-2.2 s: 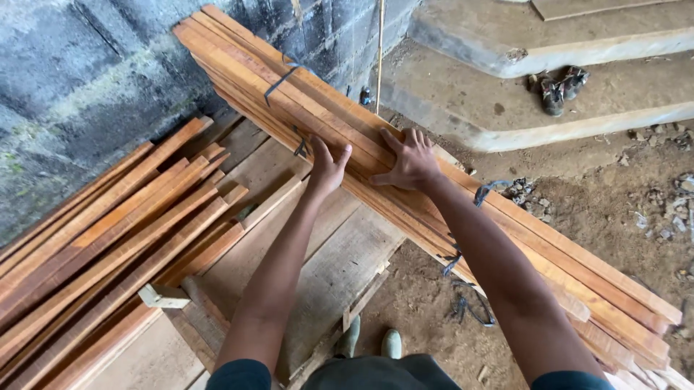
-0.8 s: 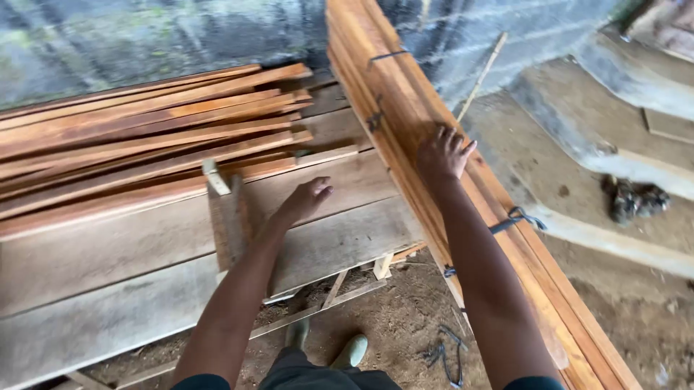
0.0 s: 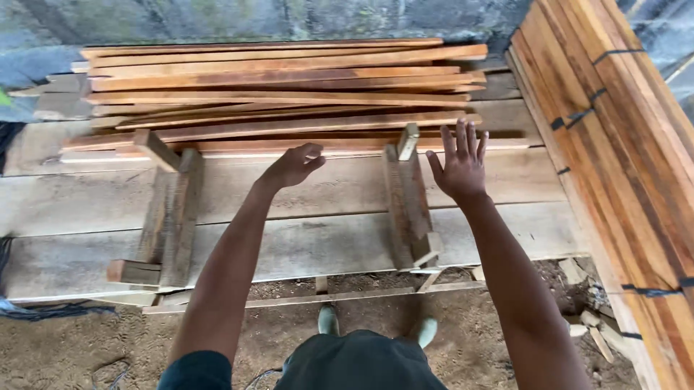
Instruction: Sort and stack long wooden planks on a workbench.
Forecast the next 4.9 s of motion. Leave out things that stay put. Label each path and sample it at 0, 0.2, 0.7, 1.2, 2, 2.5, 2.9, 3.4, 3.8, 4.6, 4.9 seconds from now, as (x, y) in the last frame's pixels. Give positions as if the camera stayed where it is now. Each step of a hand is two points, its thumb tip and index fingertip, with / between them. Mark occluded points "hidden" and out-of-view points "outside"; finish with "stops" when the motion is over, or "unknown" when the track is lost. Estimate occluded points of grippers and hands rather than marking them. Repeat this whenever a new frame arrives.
light orange wooden plank: (282, 99) (282, 99) (282, 99) (282, 99) (282, 99) (282, 99) (282, 99) (282, 99) (271, 99) (263, 94) (270, 102)
left hand: (323, 160)/(321, 150) (271, 160)/(269, 148) (239, 159)/(229, 149) (192, 143)/(183, 135) (187, 175)/(172, 161) (178, 150)/(176, 152) (192, 147)/(189, 143) (218, 125)/(216, 119) (230, 118)/(221, 103) (211, 108)/(203, 94) (209, 120)/(195, 101)
right hand: (427, 152)/(443, 126) (401, 158)/(414, 134) (382, 123)/(397, 103) (396, 145)/(396, 130) (398, 156)/(404, 136) (406, 159)/(414, 143) (379, 134)/(386, 120) (333, 116)/(335, 97) (312, 111)/(320, 97) (333, 101)/(331, 88) (355, 109)/(353, 95)

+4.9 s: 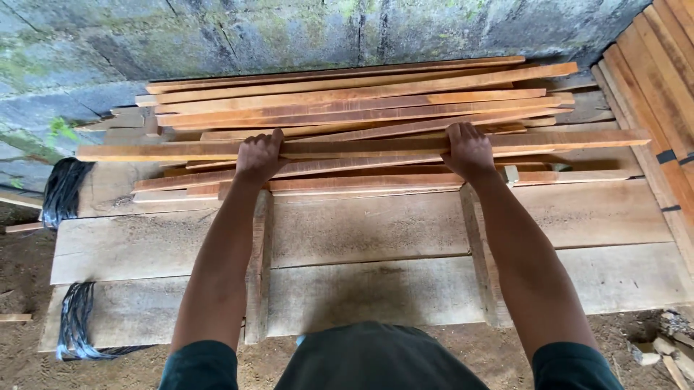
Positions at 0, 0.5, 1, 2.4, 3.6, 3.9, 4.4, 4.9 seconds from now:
light orange wooden plank: (363, 147) (363, 167) (364, 198) (366, 208) stops
left hand: (287, 160)/(275, 142) (296, 177)/(279, 160) (312, 207)/(297, 193) (350, 214)/(334, 202) (302, 203)/(295, 215) (300, 202)/(293, 215) (296, 175)/(293, 170) (308, 170)/(291, 153)
right hand: (449, 148)/(451, 134) (445, 169)/(455, 151) (433, 203)/(444, 187) (384, 207)/(390, 195) (419, 198)/(433, 195) (418, 196)/(434, 197) (418, 174)/(423, 152) (401, 171)/(417, 147)

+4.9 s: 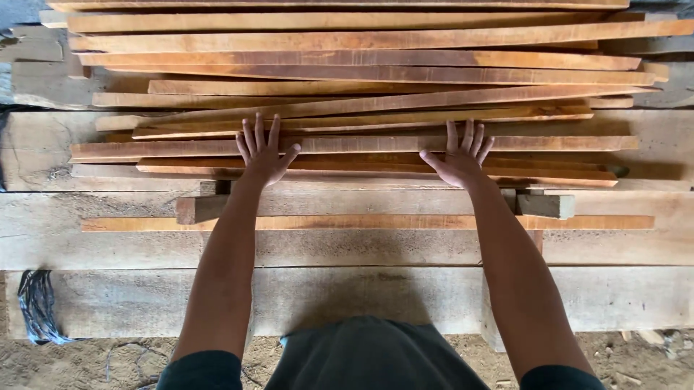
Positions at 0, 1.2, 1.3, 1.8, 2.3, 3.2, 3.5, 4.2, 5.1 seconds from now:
long reddish-brown plank: (356, 145) (361, 162) (368, 167) (374, 236) (396, 265) (378, 227) (377, 230) (381, 218) (379, 228)
left hand: (300, 145)/(277, 115) (282, 159)/(270, 128) (286, 159)/(273, 138) (299, 226)/(278, 201) (311, 251)/(292, 220) (307, 217)/(294, 199) (322, 232)/(294, 203) (302, 212)/(291, 197) (310, 204)/(297, 203)
right hand: (424, 154)/(450, 119) (473, 158)/(495, 135) (489, 164)/(508, 135) (493, 224)/(516, 204) (485, 243)/(497, 217) (459, 224)/(472, 202) (450, 233)/(470, 204) (461, 220)/(473, 200) (453, 208)/(462, 205)

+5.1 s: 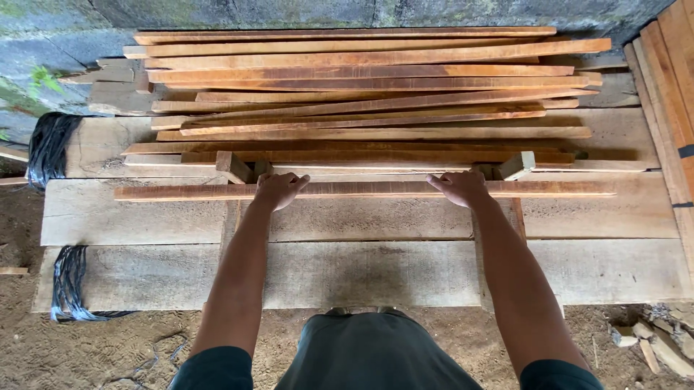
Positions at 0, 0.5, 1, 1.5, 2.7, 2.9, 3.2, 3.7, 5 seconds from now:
long reddish-brown plank: (364, 190) (367, 190) (356, 203) stops
brown plank with tapered end: (385, 102) (385, 102) (385, 102) (370, 108) (357, 107) stops
yellowish wooden plank: (345, 47) (345, 47) (345, 47) (345, 47) (345, 47) (345, 47) (345, 47) (345, 47) (343, 109)
left hand: (309, 180)/(298, 187) (300, 177)/(293, 187) (291, 148)/(290, 149) (300, 140)/(295, 132) (298, 141)/(290, 137) (297, 153)/(293, 137) (296, 134)/(289, 129) (291, 75)/(283, 81) (293, 111)/(283, 116)
right hand: (427, 180)/(438, 187) (438, 174)/(445, 183) (445, 142)/(448, 136) (421, 129)/(427, 112) (415, 141)/(421, 133) (412, 146)/(421, 135) (415, 128)/(425, 122) (418, 72)/(423, 69) (402, 106)/(415, 106)

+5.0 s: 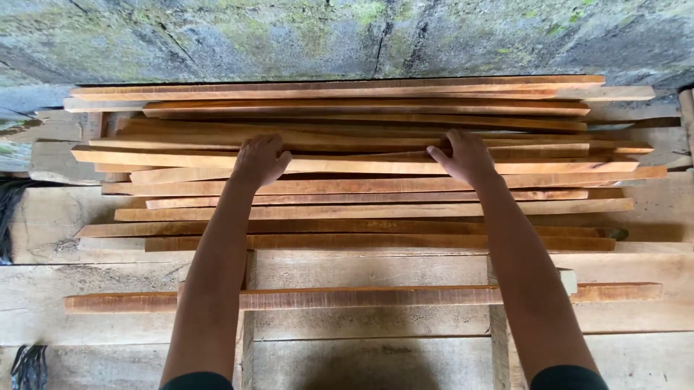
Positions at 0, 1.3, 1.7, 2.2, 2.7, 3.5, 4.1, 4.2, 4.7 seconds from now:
shorter brown and orange plank: (370, 142) (370, 142) (370, 142) (370, 142) (370, 142) (370, 142) (370, 142) (370, 142) (379, 199)
yellowish wooden plank: (356, 165) (354, 120) stops
thin reddish wooden plank: (338, 88) (366, 76) (360, 88) (364, 105) (360, 135) (385, 181) (383, 197) (385, 201) (402, 223)
left hand: (289, 154)/(277, 156) (303, 108)/(283, 81) (306, 99)/(279, 87) (311, 98)/(286, 102) (311, 150)/(294, 125) (306, 179)/(290, 161) (308, 195)/(295, 163) (298, 182)/(291, 165) (299, 186)/(289, 175)
right hand: (432, 151)/(448, 145) (432, 97)/(454, 77) (432, 88)/(452, 92) (422, 97)/(453, 110) (425, 140)/(443, 117) (432, 177)/(456, 159) (431, 193)/(439, 171) (433, 186)/(441, 168) (436, 193)/(451, 179)

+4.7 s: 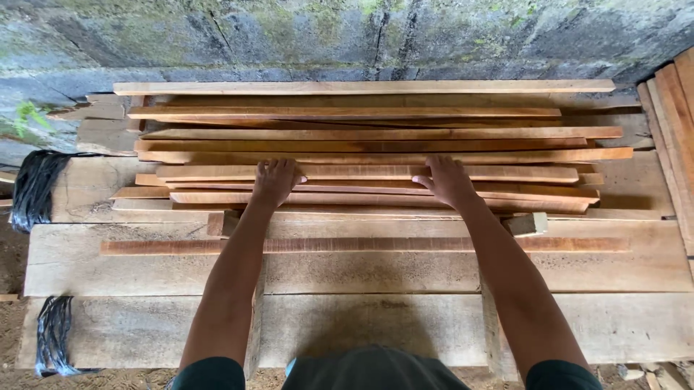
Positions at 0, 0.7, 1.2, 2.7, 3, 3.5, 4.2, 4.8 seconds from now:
long reddish-brown plank: (364, 245) (364, 245) (364, 245) (364, 245) (374, 232) (371, 224) (368, 236) (368, 236)
shorter brown and orange plank: (367, 172) (375, 195) (372, 265) (375, 245) stops
left hand: (298, 176)/(290, 166) (300, 214)/(281, 189) (309, 282)/(296, 265) (302, 242)/(292, 230) (311, 240)/(300, 220) (308, 224)/(294, 226) (308, 210)/(303, 212) (290, 127)/(283, 110)
right hand: (417, 176)/(430, 166) (449, 217)/(474, 193) (424, 285)/(436, 264) (442, 247)/(470, 234) (440, 242)/(453, 222) (437, 232)/(453, 226) (443, 205)/(449, 202) (430, 126)/(437, 105)

